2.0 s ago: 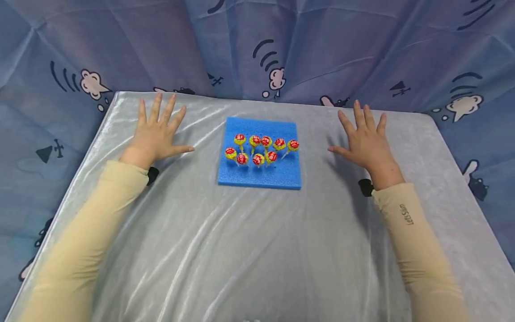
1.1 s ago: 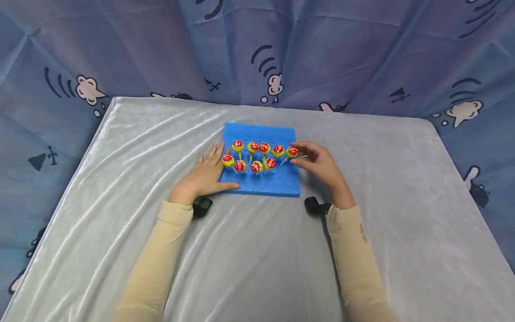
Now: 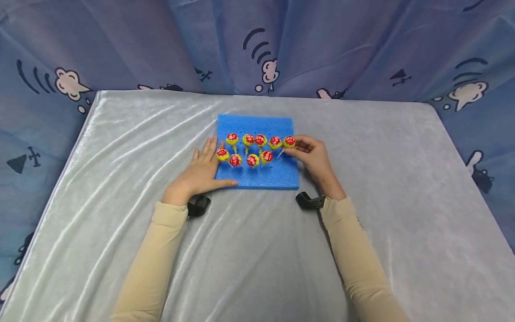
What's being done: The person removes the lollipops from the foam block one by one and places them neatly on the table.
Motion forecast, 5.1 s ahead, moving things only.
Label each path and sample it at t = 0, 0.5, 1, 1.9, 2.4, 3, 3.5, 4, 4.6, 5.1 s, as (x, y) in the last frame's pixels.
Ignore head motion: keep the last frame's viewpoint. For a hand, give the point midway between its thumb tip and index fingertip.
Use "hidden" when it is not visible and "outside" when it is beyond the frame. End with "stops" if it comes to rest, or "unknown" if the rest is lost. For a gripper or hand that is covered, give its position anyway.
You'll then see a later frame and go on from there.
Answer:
yellow and red lollipop: (289, 142) (301, 135) (309, 139) (300, 145) stops
right hand: (294, 146) (306, 137) (316, 143) (311, 149) (312, 151) (312, 141) (294, 141) (285, 143) (286, 143) (291, 138)

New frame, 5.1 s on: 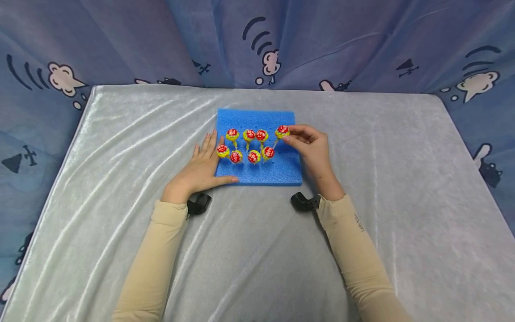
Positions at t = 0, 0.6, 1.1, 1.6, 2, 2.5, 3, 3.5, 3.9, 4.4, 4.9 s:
yellow and red lollipop: (282, 132) (290, 129) (296, 126) (306, 123) (316, 121) (325, 129) (318, 136) (317, 137) (315, 140) (313, 136) (311, 135)
right hand: (293, 134) (300, 130) (306, 127) (316, 124) (326, 122) (336, 128) (327, 135) (327, 136) (324, 138) (325, 140) (324, 136)

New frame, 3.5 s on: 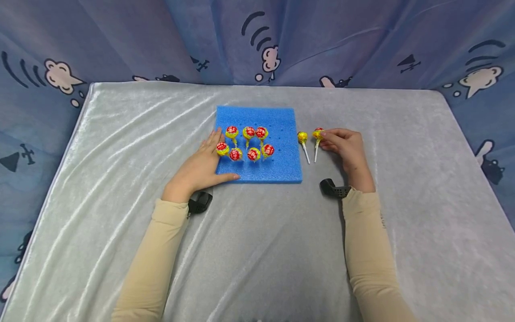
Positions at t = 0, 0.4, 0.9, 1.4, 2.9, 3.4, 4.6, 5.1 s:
right hand: (328, 133) (324, 136) (325, 138) (324, 133) (324, 138) (328, 133) (292, 142) (278, 151)

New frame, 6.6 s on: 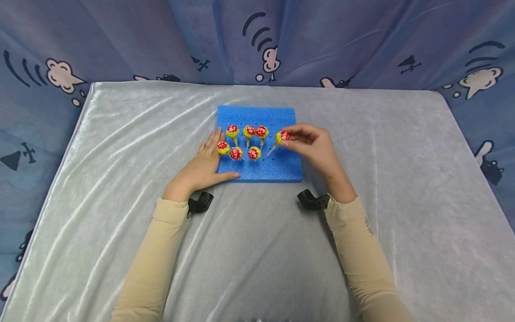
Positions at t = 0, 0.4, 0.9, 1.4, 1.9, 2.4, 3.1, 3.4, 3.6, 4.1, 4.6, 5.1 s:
yellow and red lollipop: (282, 138) (294, 131) (310, 127) (324, 125) (334, 127) (332, 136) (327, 138) stops
right hand: (292, 139) (302, 133) (316, 128) (330, 127) (341, 127) (342, 135) (338, 135) (338, 135) (338, 136) (342, 131) (327, 128) (305, 129)

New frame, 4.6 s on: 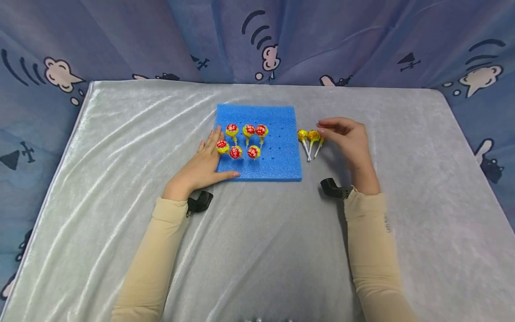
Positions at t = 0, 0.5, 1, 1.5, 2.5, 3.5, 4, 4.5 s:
yellow and red lollipop: (262, 131) (262, 131) (262, 131) (262, 130) (274, 124) (317, 114) (340, 115) (343, 129)
left hand: (240, 153) (240, 153) (240, 154) (240, 154) (240, 154) (240, 160) (236, 174) (240, 165)
right hand: (327, 126) (305, 128) (279, 128) (271, 129) (284, 124) (324, 113) (346, 113) (354, 127)

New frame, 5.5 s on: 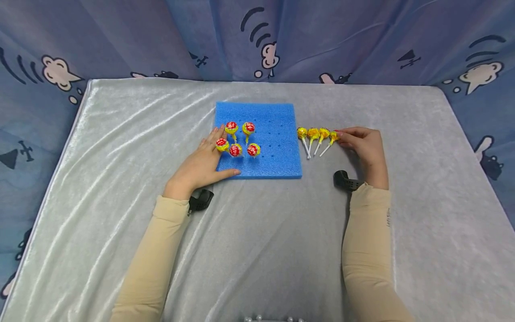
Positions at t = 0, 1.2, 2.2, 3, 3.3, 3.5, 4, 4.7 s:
right hand: (344, 132) (344, 134) (350, 124) (322, 119) (309, 124) (304, 126) (287, 137) (264, 151)

